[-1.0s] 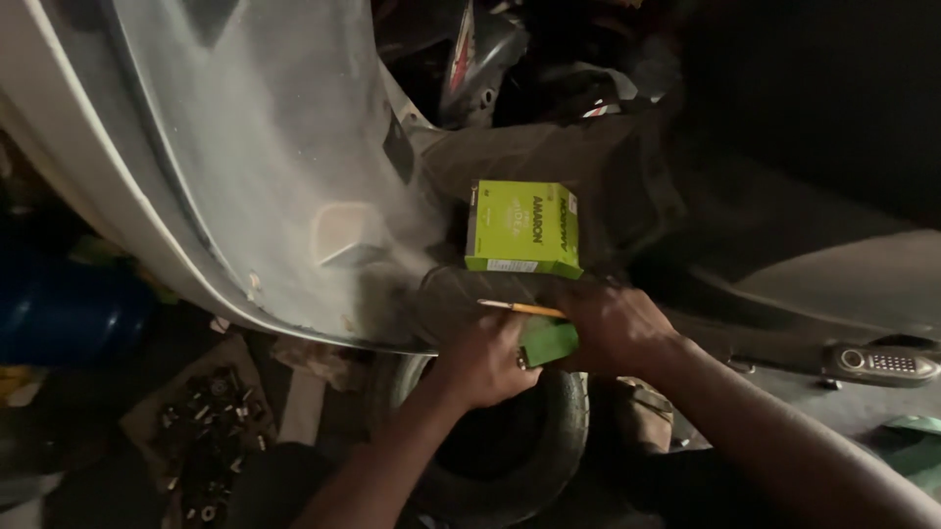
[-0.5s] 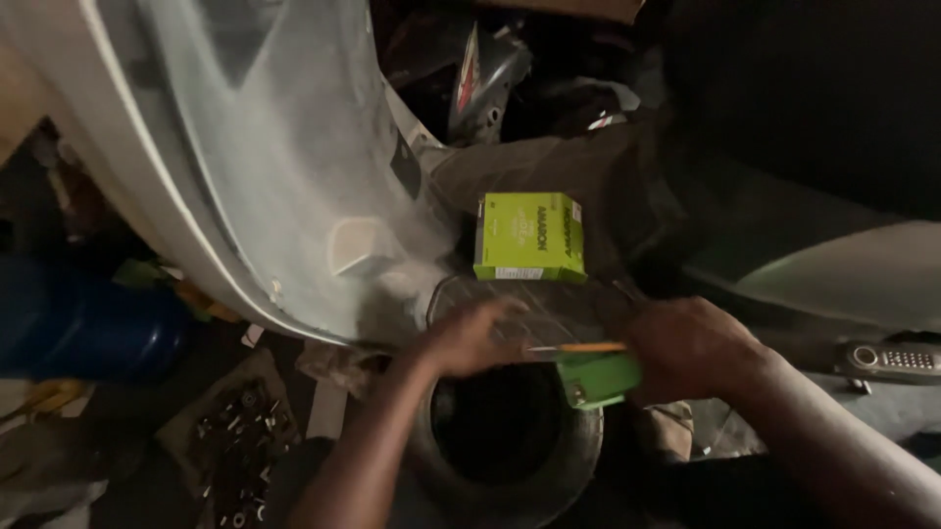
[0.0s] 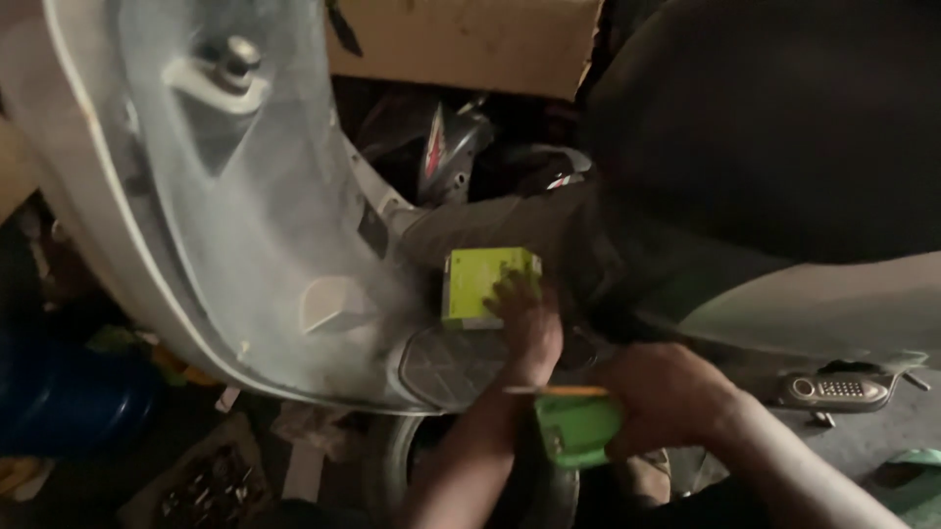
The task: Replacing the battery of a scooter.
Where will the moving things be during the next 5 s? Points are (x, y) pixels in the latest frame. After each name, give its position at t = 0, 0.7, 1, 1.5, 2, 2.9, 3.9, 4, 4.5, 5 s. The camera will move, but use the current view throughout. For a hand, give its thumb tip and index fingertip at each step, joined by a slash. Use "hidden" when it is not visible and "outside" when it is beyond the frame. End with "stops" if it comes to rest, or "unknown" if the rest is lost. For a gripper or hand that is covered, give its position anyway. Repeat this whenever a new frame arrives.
green scooter battery: (578, 428) (581, 418) (574, 421) (520, 407) (482, 372) (468, 371) (452, 340) (452, 340) hidden hidden
lime green Amaron battery box: (488, 287) (470, 276) (473, 286) (457, 353) (450, 340) (459, 339) (445, 345) (446, 340) (438, 314) (451, 329)
orange-handled screwdriver: (562, 391) (561, 380) (555, 382) (546, 348) (502, 326) (454, 345) (475, 292) (471, 284) (457, 236) (459, 272)
left hand: (549, 306)/(538, 279) (494, 291)/(504, 257) (479, 283)/(461, 284) (438, 345)/(435, 316) (452, 334)/(461, 306) (442, 311)/(450, 295) (428, 328)/(414, 320) (431, 330)/(415, 319) (407, 319)/(394, 289) (427, 348)/(421, 310)
right hand: (618, 453)/(598, 406) (625, 443)/(627, 401) (612, 450)/(614, 400) (547, 443)/(552, 378) (503, 404)/(511, 344) (481, 400)/(472, 334) (477, 333)/(491, 322) (474, 335)/(490, 300) (465, 288)/(468, 261) (479, 313)/(475, 285)

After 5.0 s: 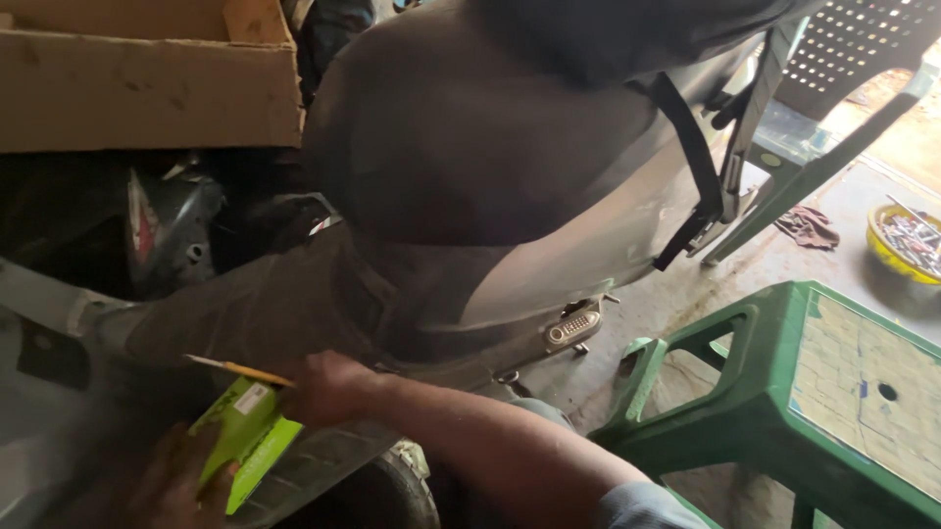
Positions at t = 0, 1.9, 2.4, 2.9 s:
lime green Amaron battery box: (247, 436) (321, 417) (339, 452) outside
orange-handled screwdriver: (244, 370) (401, 346) (401, 324) (401, 304)
left hand: (230, 470)/(210, 429) (314, 464)/(303, 442) (332, 500)/(304, 459) outside
right hand: (279, 406)/(269, 378) (414, 379)/(415, 350) unknown

